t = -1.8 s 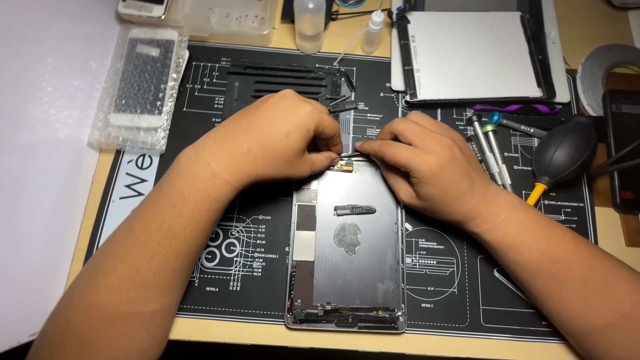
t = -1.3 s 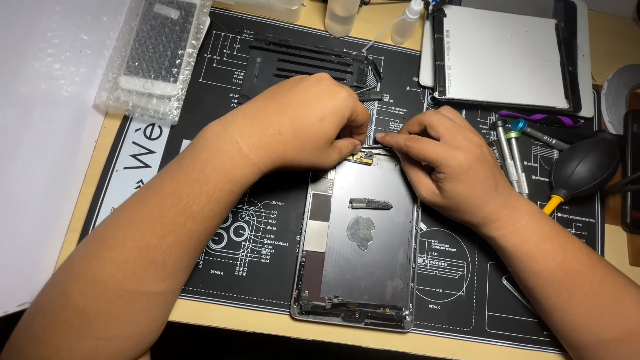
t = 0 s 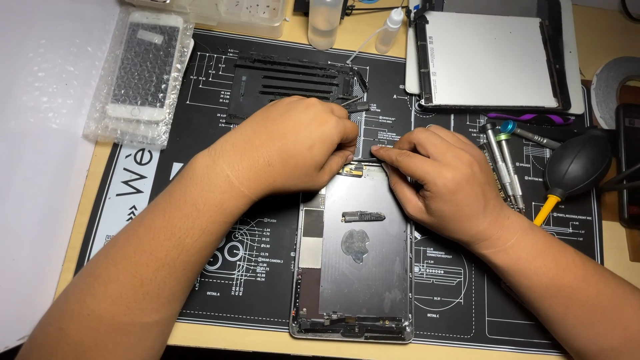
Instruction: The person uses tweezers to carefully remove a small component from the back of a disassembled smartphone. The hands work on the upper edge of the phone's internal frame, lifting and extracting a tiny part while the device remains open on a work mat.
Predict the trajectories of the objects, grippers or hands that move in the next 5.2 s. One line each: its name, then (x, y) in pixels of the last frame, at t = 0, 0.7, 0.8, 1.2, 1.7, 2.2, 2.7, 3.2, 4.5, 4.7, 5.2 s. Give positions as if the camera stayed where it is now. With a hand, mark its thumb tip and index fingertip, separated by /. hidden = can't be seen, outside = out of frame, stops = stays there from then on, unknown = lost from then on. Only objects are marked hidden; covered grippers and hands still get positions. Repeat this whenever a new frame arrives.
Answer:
left hand: (347, 152)/(336, 154) (349, 148)/(331, 152) (348, 149)/(331, 152) (342, 153)/(332, 157) (347, 157)/(329, 157) (340, 154)/(333, 158) (339, 154)/(334, 157) (345, 154)/(332, 155) (348, 151)/(334, 153) (342, 149)/(328, 158) (328, 152)/(338, 157)

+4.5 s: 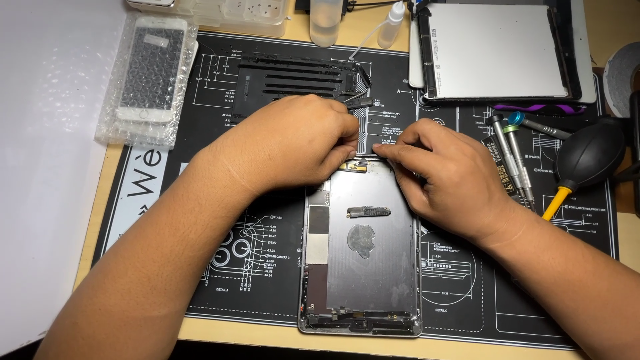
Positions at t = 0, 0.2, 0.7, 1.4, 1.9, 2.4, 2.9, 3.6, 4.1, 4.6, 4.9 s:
black tweezers: (373, 156) (370, 155) (368, 156) (369, 156) (368, 154) (369, 151) (358, 158) (353, 156) (361, 151) (378, 150) (399, 136)
left hand: (351, 147)/(337, 150) (345, 145)/(331, 154) (330, 148)/(341, 153) (330, 149)/(341, 154) (332, 147)/(340, 152) (328, 140)/(347, 146) (323, 142)/(342, 146) (324, 143)/(342, 147) (324, 142)/(342, 147) (360, 146)/(334, 141) (384, 130)/(373, 130)
right hand: (395, 163)/(377, 146) (391, 163)/(374, 147) (395, 159)/(376, 145) (395, 164)/(377, 146) (398, 164)/(377, 145) (399, 163)/(376, 142) (399, 167)/(365, 148) (394, 171)/(366, 145) (399, 158)/(372, 137) (388, 156)/(380, 133) (409, 141)/(403, 123)

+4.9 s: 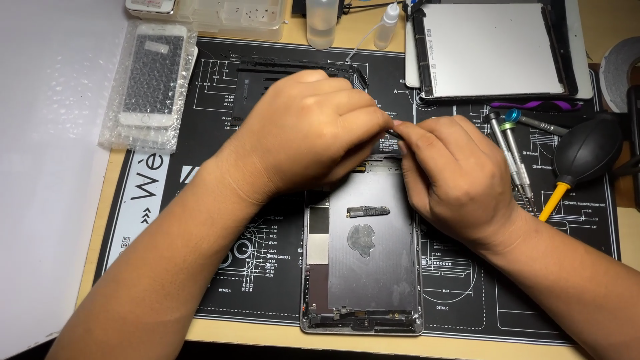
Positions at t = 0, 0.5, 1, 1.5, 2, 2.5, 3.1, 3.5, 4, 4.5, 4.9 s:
black tweezers: (396, 135) hidden hidden hidden hidden (410, 169) (392, 171) (390, 169) (388, 171) (382, 178) (382, 165)
tiny metal component: hidden hidden (413, 159) hidden hidden hidden (334, 136) stops
left hand: (380, 129)/(370, 129) (399, 143)/(392, 152) (400, 142)/(389, 147) (398, 148)/(378, 145) (405, 158)/(387, 154) (379, 116)/(367, 127) (330, 133)/(300, 120) (307, 127)/(263, 147) (291, 156)/(274, 182) (270, 216)/(256, 192) (273, 190)/(264, 172)
right hand: (406, 140)/(400, 122) (421, 158)/(431, 175) (422, 165)/(420, 144) (412, 152)/(405, 143) (420, 160)/(433, 184) (416, 176)/(424, 177) (397, 170)/(396, 165) (394, 167)/(393, 164) (391, 169)/(392, 164) (384, 176)/(385, 173) (390, 167)/(385, 162)

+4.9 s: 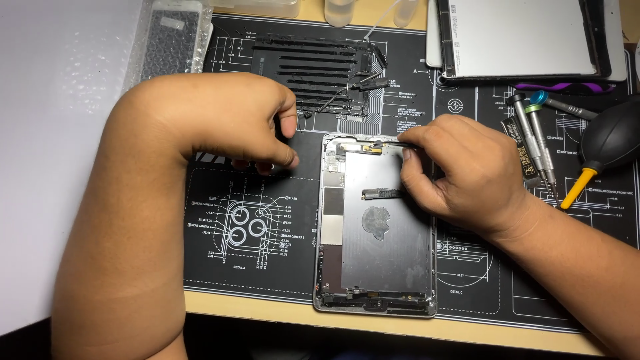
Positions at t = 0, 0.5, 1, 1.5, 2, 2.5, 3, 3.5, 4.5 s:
opened silver device chassis with Apple logo: (376, 223) (375, 225) (373, 221) (363, 225) (360, 229) (354, 239) (369, 235) (373, 236) (374, 240)
black tweezers: (402, 144) (415, 141) (426, 143) (441, 182) (435, 212) (428, 239) (410, 209) (396, 205) (412, 204)
left hand: (290, 167)/(281, 149) (345, 225)/(293, 221) (310, 200)/(289, 215) (327, 166)/(307, 168) (337, 159)/(326, 166) (330, 167)/(324, 179) (365, 166)/(363, 174) (361, 161)/(351, 159) (290, 176)/(279, 181)
right hand: (410, 146)/(405, 141) (415, 142)/(411, 135) (428, 142)/(450, 157) (457, 195)/(478, 205) (449, 222)/(474, 238) (441, 248)/(468, 259) (411, 210)/(439, 211) (403, 203)/(418, 198) (456, 225)/(449, 228)

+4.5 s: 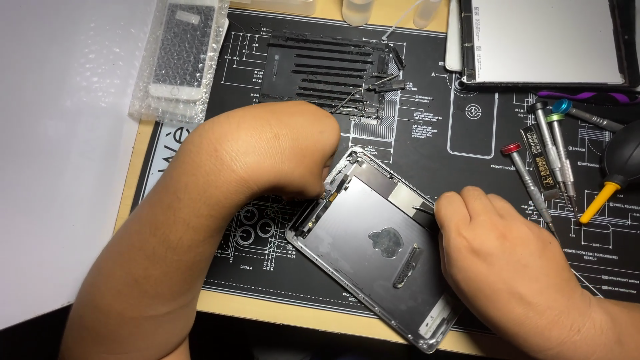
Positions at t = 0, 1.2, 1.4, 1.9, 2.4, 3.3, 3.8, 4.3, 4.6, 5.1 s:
opened silver device chassis with Apple logo: (385, 246) (373, 239) stops
black tweezers: (425, 210) (415, 217) (416, 218) (410, 215) (391, 204) (386, 206) (387, 209) (402, 191) (405, 207) (384, 202)
left hand: (303, 177)/(292, 182) (348, 157)/(339, 154) (351, 160)/(340, 155) (347, 160)/(342, 153) (349, 159)/(341, 156) (350, 162)/(342, 154) (350, 164)/(342, 154) (351, 166)/(344, 153) (350, 167)/(343, 153) (345, 157)/(343, 155)
right hand: (470, 234)/(463, 237) (430, 240)/(448, 242) (427, 239)/(447, 241) (421, 219)/(444, 230) (399, 207)/(374, 163) (393, 212)/(367, 168) (395, 215)/(371, 165) (400, 200)/(418, 185) (394, 210)/(412, 192) (394, 204)/(370, 167)

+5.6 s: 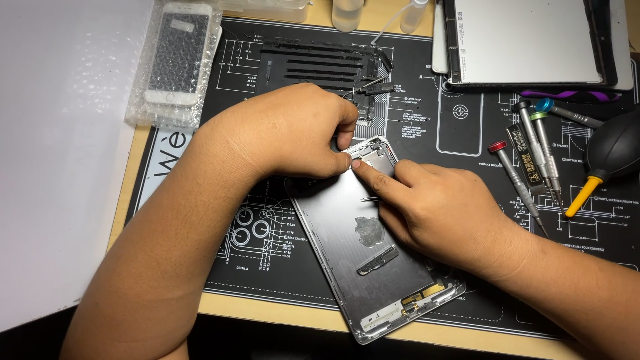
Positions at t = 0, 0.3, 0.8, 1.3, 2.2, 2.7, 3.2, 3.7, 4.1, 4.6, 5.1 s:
left hand: (340, 161)/(335, 155) (344, 163)/(335, 153) (340, 162)/(337, 155) (341, 162)/(336, 155) (342, 163)/(337, 153) (339, 168)/(338, 153) (340, 166)/(337, 153) (340, 168)/(337, 153) (341, 174)/(340, 152) stops
right hand: (382, 206)/(356, 166) (379, 207)/(356, 167) (380, 205)/(360, 167) (382, 206)/(362, 166) (380, 209)/(362, 166) (382, 205)/(371, 164) (381, 207)/(361, 168) stops

